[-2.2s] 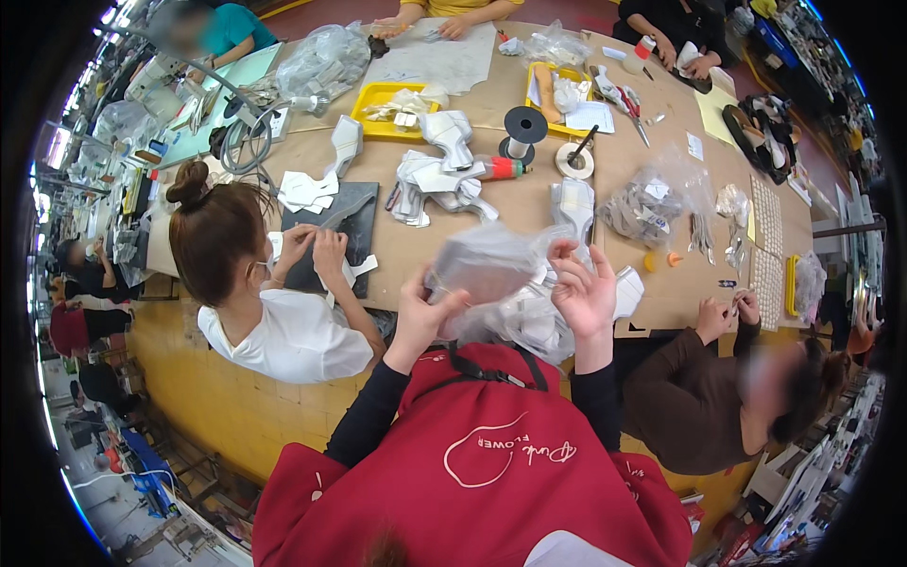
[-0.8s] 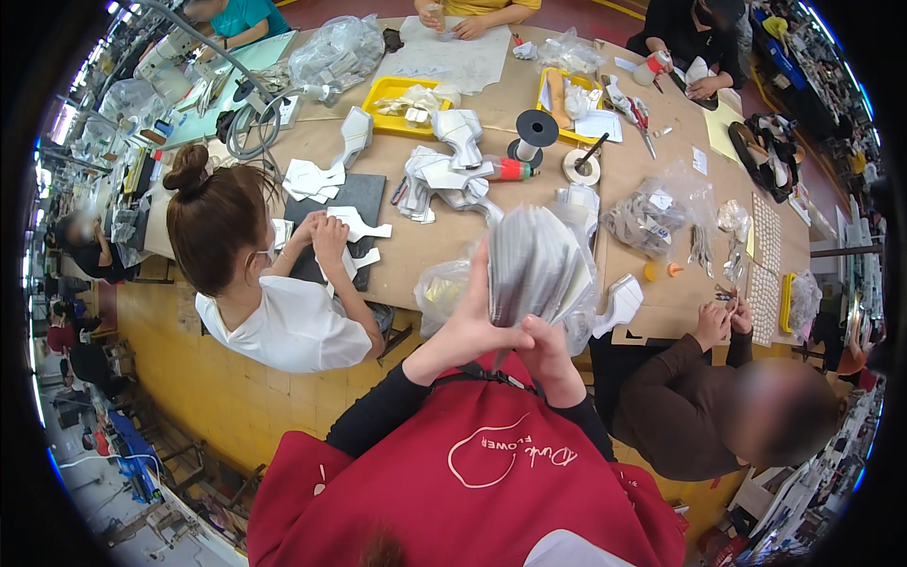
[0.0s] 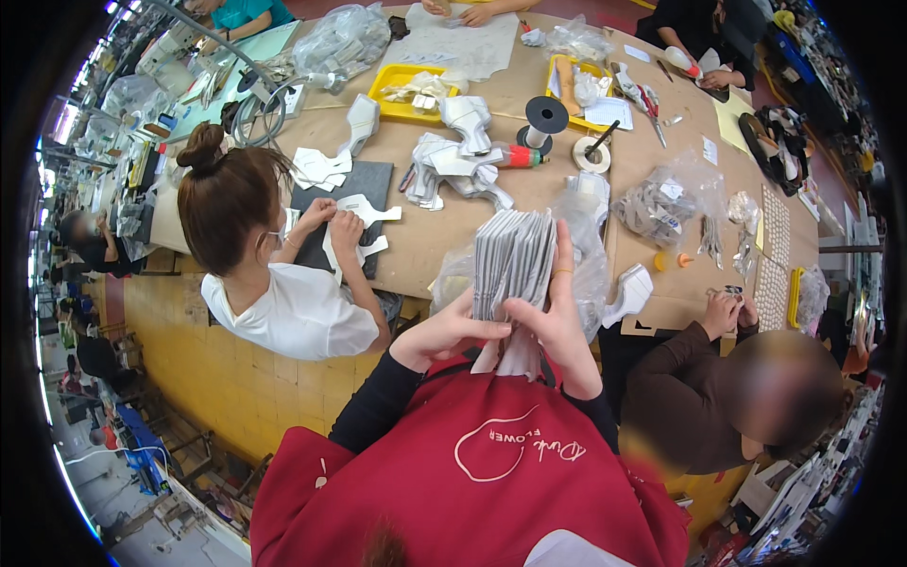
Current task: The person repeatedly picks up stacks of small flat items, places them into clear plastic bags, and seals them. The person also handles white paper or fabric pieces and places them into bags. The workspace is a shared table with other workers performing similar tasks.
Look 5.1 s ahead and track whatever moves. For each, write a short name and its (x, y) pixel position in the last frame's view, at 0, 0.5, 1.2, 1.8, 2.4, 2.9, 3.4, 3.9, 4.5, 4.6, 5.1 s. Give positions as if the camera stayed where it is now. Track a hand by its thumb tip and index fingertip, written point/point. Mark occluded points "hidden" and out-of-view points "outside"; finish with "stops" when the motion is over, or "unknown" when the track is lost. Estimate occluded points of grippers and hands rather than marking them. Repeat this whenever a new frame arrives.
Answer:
stack of grey shaped pieces: (513, 272) (517, 273) (520, 278) (517, 274) (511, 285) (509, 288) (526, 282) (525, 281) (515, 302) (508, 307) (491, 324)
yellow rubber band: (563, 271) (574, 276) (578, 280) (575, 279) (572, 278) (575, 285) (591, 278) (587, 275) (591, 273) (580, 274) (555, 303)
left hand: (503, 333)/(512, 289) (519, 343)/(527, 291) (517, 341)/(518, 290) (510, 337)/(523, 295) (520, 360)/(534, 313) (512, 364)/(523, 312) (518, 356)/(514, 277) (520, 349)/(504, 252) (499, 365)/(526, 322) (490, 368)/(519, 335) (478, 385)/(501, 343)
right hand: (506, 307)/(564, 221) (511, 310)/(570, 225) (517, 308)/(583, 229) (538, 310)/(588, 239) (545, 279)/(560, 231) (521, 330)/(545, 248) (540, 316)/(567, 222) (535, 298)/(559, 225) (537, 324)/(560, 227) (532, 328)/(551, 232) (508, 356)/(523, 259)

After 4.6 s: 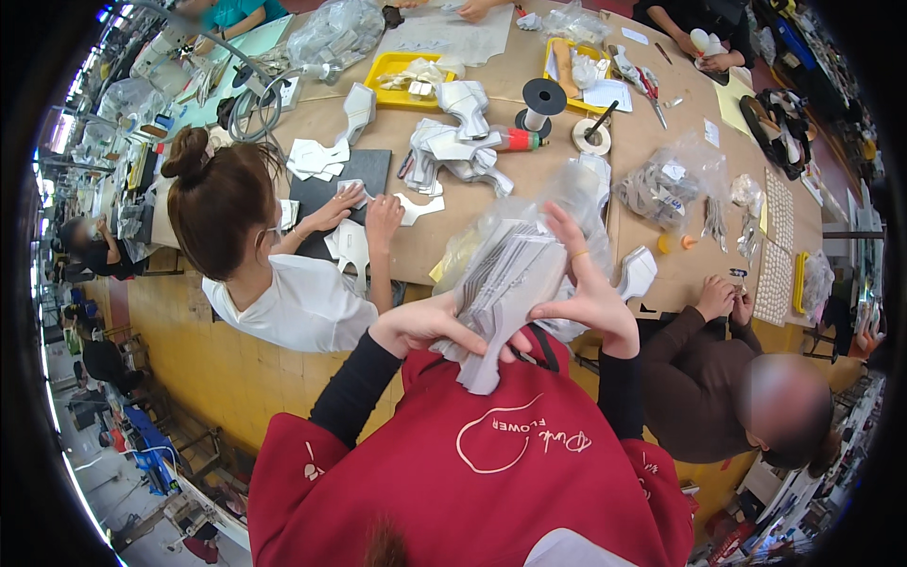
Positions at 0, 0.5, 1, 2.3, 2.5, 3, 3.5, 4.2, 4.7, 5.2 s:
stack of grey shaped pieces: (507, 291) (491, 309) (494, 336) (514, 326) (523, 327) (515, 308) (525, 252) (522, 266) (509, 304) (510, 280)
yellow rubber band: (580, 255) (555, 285) (546, 322) hidden hidden hidden (512, 323) (471, 272) (490, 296) (499, 291)
left hand: (489, 353)/(519, 319) (478, 371)/(501, 327) (479, 371)/(482, 315) (488, 351)/(500, 301) (485, 366)/(502, 310) (484, 318)/(504, 296) (505, 268)/(509, 254) (500, 307)/(502, 260) (492, 334)/(495, 279) (498, 296)/(498, 263)
right hand: (532, 311)/(549, 213) (508, 341)/(521, 242) (504, 355)/(516, 306) (594, 338)/(612, 311) (641, 307)/(645, 263) (555, 398)/(572, 248) (523, 432)/(485, 395) (554, 336)/(575, 225) (524, 315)/(528, 266) (582, 280)/(597, 260)

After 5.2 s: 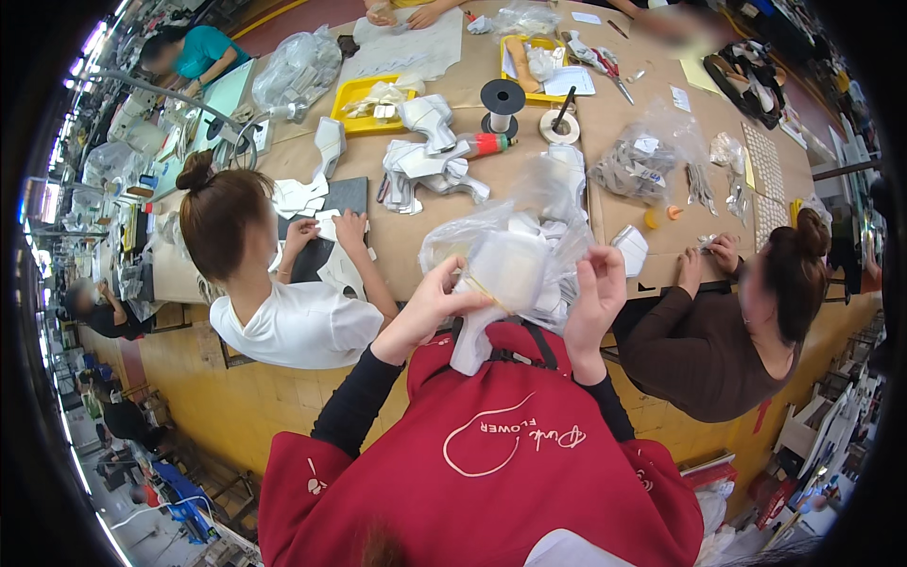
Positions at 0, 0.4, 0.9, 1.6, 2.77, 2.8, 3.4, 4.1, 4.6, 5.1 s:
stack of grey shaped pieces: (499, 281) (505, 254) (493, 258) (492, 281) (634, 260) (635, 258) (640, 249) stops
stack of grey and white shaped pieces: (561, 173) (561, 173) (561, 173) (561, 173) (561, 173) (561, 173) (568, 171) (564, 165) (534, 210) (551, 277)
banded stack of white shaped pieces: hidden hidden hidden hidden hidden hidden hidden (510, 186) (458, 234) (449, 296)
large clear plastic bag of pieces: (507, 262) (507, 262) (507, 262) (507, 262) (526, 267) (525, 265) (534, 249) (501, 252) stops
yellow rubber band: (488, 293) (502, 275) (482, 274) (507, 285) hidden hidden hidden hidden hidden hidden
yellow rubber band: hidden hidden hidden hidden hidden hidden hidden (543, 180) (503, 211) (509, 277)
left hand: (486, 298)/(484, 266) (495, 277)/(479, 253) (484, 283)/(462, 264) (466, 287)/(473, 259) (400, 276)/(395, 272) (397, 276)/(391, 273) (429, 326)/(442, 323) (558, 220)/(476, 146) (472, 278)/(445, 202) (415, 337)/(462, 266)
right hand: (565, 268)/(577, 245) (527, 288)/(532, 281) (512, 291)/(517, 288) (553, 265)/(558, 255) (647, 255)/(665, 256) (648, 254)/(669, 256) (563, 196)/(589, 172) (557, 232)/(547, 190) (557, 257)/(539, 190) (600, 299)/(549, 256)

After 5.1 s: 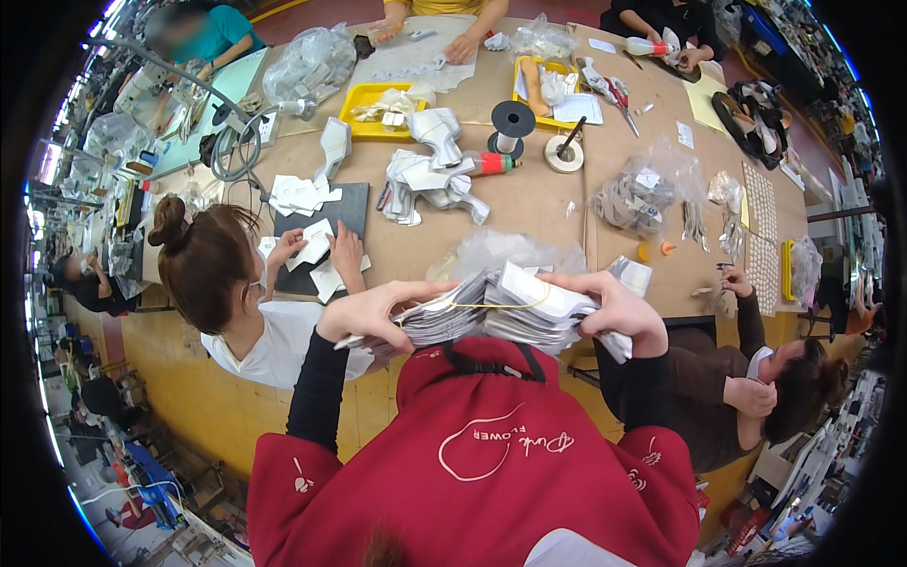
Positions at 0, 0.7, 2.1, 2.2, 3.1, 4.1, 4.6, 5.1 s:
stack of grey and white shaped pieces: (546, 308) (551, 303) (605, 261) (607, 266) (481, 273) (498, 278) (499, 273) (478, 274)
banded stack of white shaped pieces: (442, 315) (434, 272) (517, 310) stops
left hand: (407, 353)/(458, 287) (383, 269)/(460, 259) (502, 306)/(506, 305) (496, 295)/(500, 292) (459, 284)/(502, 265) (489, 288)/(502, 269) (457, 297)/(467, 238) (511, 314)/(501, 273)
right hand: (589, 331)/(543, 285) (585, 320)/(542, 311) (620, 296)/(574, 263) (621, 298)/(576, 266) (501, 310)/(533, 248) (502, 308)/(548, 241) (590, 269)/(591, 248) (509, 295)/(533, 247)

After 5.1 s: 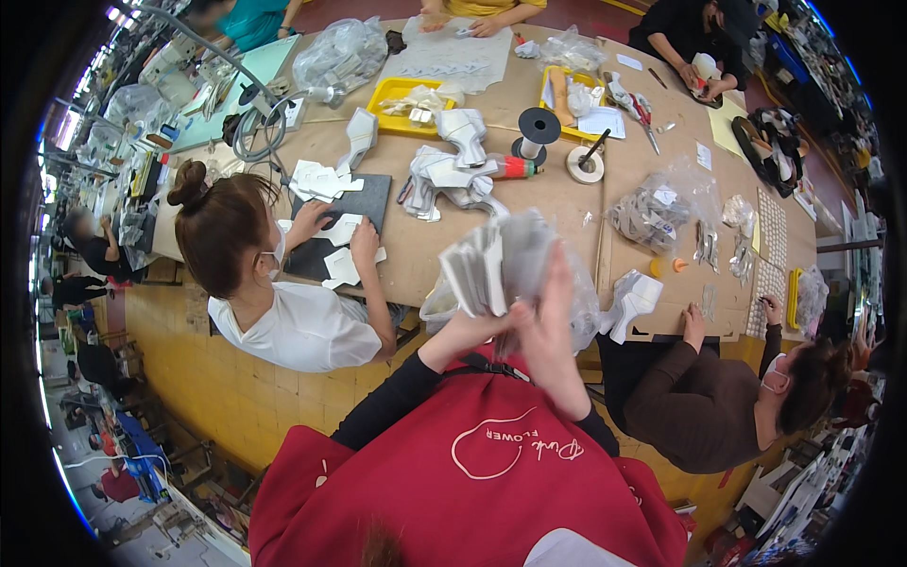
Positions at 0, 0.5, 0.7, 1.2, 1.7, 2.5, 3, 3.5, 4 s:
stack of grey and white shaped pieces: (499, 269) (493, 278) (500, 275) (507, 261) (489, 308) (467, 293) (452, 285) (495, 290) (492, 289)
left hand: (526, 314)/(518, 273) (505, 329)/(517, 297) (520, 325)/(514, 273) (501, 295)/(501, 249) (446, 283)/(501, 280) (428, 255)/(508, 260) (418, 245)/(490, 244) (431, 268)/(494, 261) (421, 265)/(483, 255)
right hand: (528, 293)/(554, 248) (528, 289)/(540, 249) (533, 294)/(532, 262) (509, 310)/(560, 243) (512, 313)/(512, 253) (522, 294)/(516, 281) (556, 300)/(524, 315) (497, 316)/(544, 243) (528, 297)/(518, 285)

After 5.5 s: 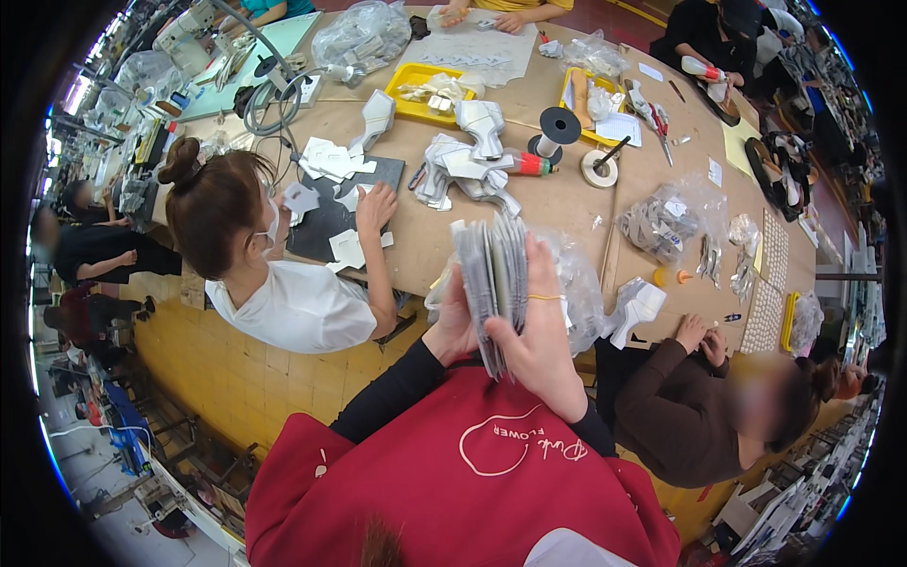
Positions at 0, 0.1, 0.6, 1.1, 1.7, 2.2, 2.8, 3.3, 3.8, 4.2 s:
stack of grey and white shaped pieces: (492, 283) (495, 283) (507, 289) (502, 332) (507, 325) (518, 313) (494, 342) (489, 300) (474, 287) (486, 283)
yellow rubber band: (544, 296) (534, 301) (574, 279) hidden hidden hidden hidden (626, 296) (598, 297) (596, 294)
left hand: (440, 262)/(503, 250) (448, 258)/(511, 249) (493, 306)/(511, 256) (491, 370)/(480, 304) (507, 366)/(491, 304) (508, 349)/(501, 290) (463, 301)/(507, 317) (451, 256)/(515, 279) (444, 240)/(510, 269) (455, 240)/(518, 263)
right hand: (477, 324)/(531, 242) (467, 333)/(526, 242) (537, 306)/(554, 226) (514, 339)/(522, 300) (515, 312)/(524, 286) (530, 299)/(538, 273) (514, 350)/(504, 294) (605, 292)/(619, 246) (582, 290)/(582, 257) (578, 285)/(573, 262)

